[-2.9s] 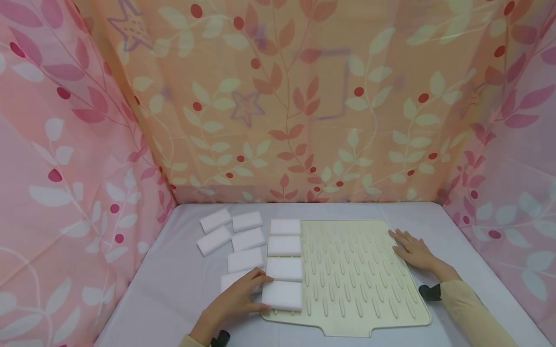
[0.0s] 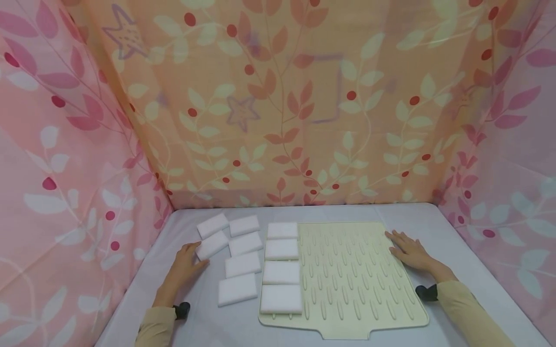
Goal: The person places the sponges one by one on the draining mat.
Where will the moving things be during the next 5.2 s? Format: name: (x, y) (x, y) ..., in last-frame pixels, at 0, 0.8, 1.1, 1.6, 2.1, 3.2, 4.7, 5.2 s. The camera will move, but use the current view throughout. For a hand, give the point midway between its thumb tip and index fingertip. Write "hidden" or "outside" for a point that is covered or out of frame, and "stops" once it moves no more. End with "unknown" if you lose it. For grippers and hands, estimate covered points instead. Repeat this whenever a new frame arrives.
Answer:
white rectangular sponge: (212, 245) (211, 246) (210, 246) (207, 246) (206, 244) (231, 233) (285, 232) (301, 232)
left hand: (201, 254) (198, 254) (195, 254) (193, 254) (192, 253) (217, 239) (273, 236) (288, 235)

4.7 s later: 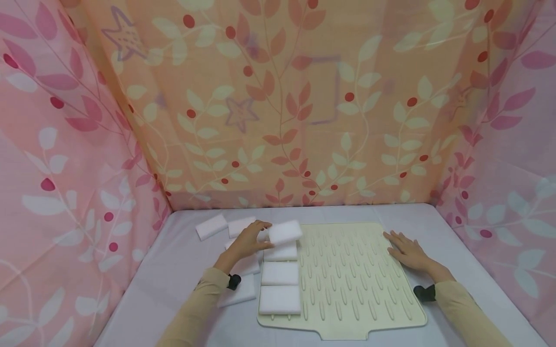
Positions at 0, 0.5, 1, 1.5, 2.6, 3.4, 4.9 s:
white rectangular sponge: (284, 232) (299, 232) (313, 232) stops
left hand: (272, 237) (287, 235) (300, 233) (305, 235) (282, 225) (245, 224) (205, 228)

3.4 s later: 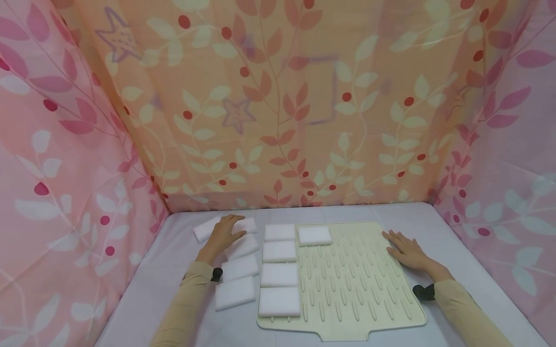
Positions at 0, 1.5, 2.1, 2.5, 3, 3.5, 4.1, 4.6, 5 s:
white rectangular sponge: (205, 229) (212, 227) (210, 228) (210, 226) (212, 226) (210, 226) (222, 223) (240, 225) (258, 228)
left hand: (243, 225) (203, 230) (203, 232) (202, 231) (203, 230) (201, 230) (214, 228) (234, 229) (252, 232)

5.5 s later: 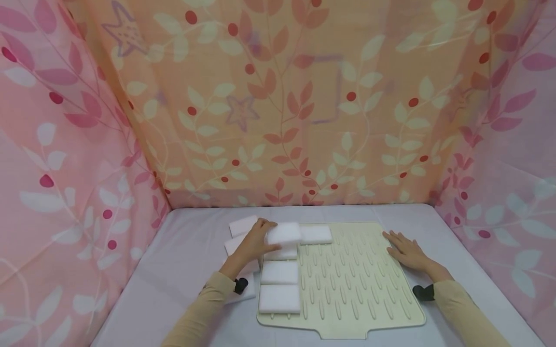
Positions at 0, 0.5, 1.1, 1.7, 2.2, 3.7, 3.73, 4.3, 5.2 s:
white rectangular sponge: (283, 233) (302, 242) (315, 250) (319, 253) stops
left hand: (278, 237) (296, 246) (309, 252) (313, 256) (313, 256) (275, 252) (274, 252) (258, 263) (242, 287)

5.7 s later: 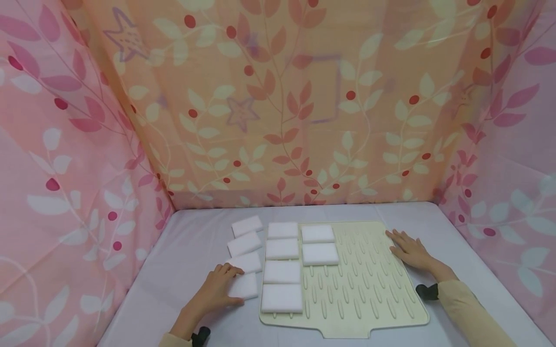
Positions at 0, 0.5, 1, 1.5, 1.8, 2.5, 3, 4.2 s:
white rectangular sponge: (242, 286) (239, 286) (240, 279) (253, 268) (264, 269) (298, 272) (317, 272) (326, 277)
left hand: (242, 290) (239, 290) (241, 280) (255, 272) (266, 271) (301, 274) (318, 275) (330, 279)

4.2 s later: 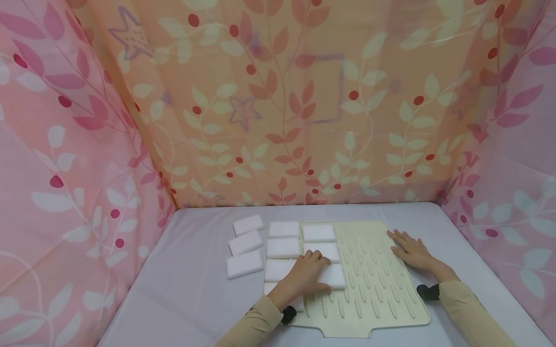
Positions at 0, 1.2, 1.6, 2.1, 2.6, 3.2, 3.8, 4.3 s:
white rectangular sponge: (244, 263) (244, 263) (244, 263) (244, 263) (244, 257) (245, 252) (256, 248) (273, 258)
left hand: (331, 278) (303, 261) (278, 255) (258, 260) (252, 263) (252, 260) (263, 257) (284, 263)

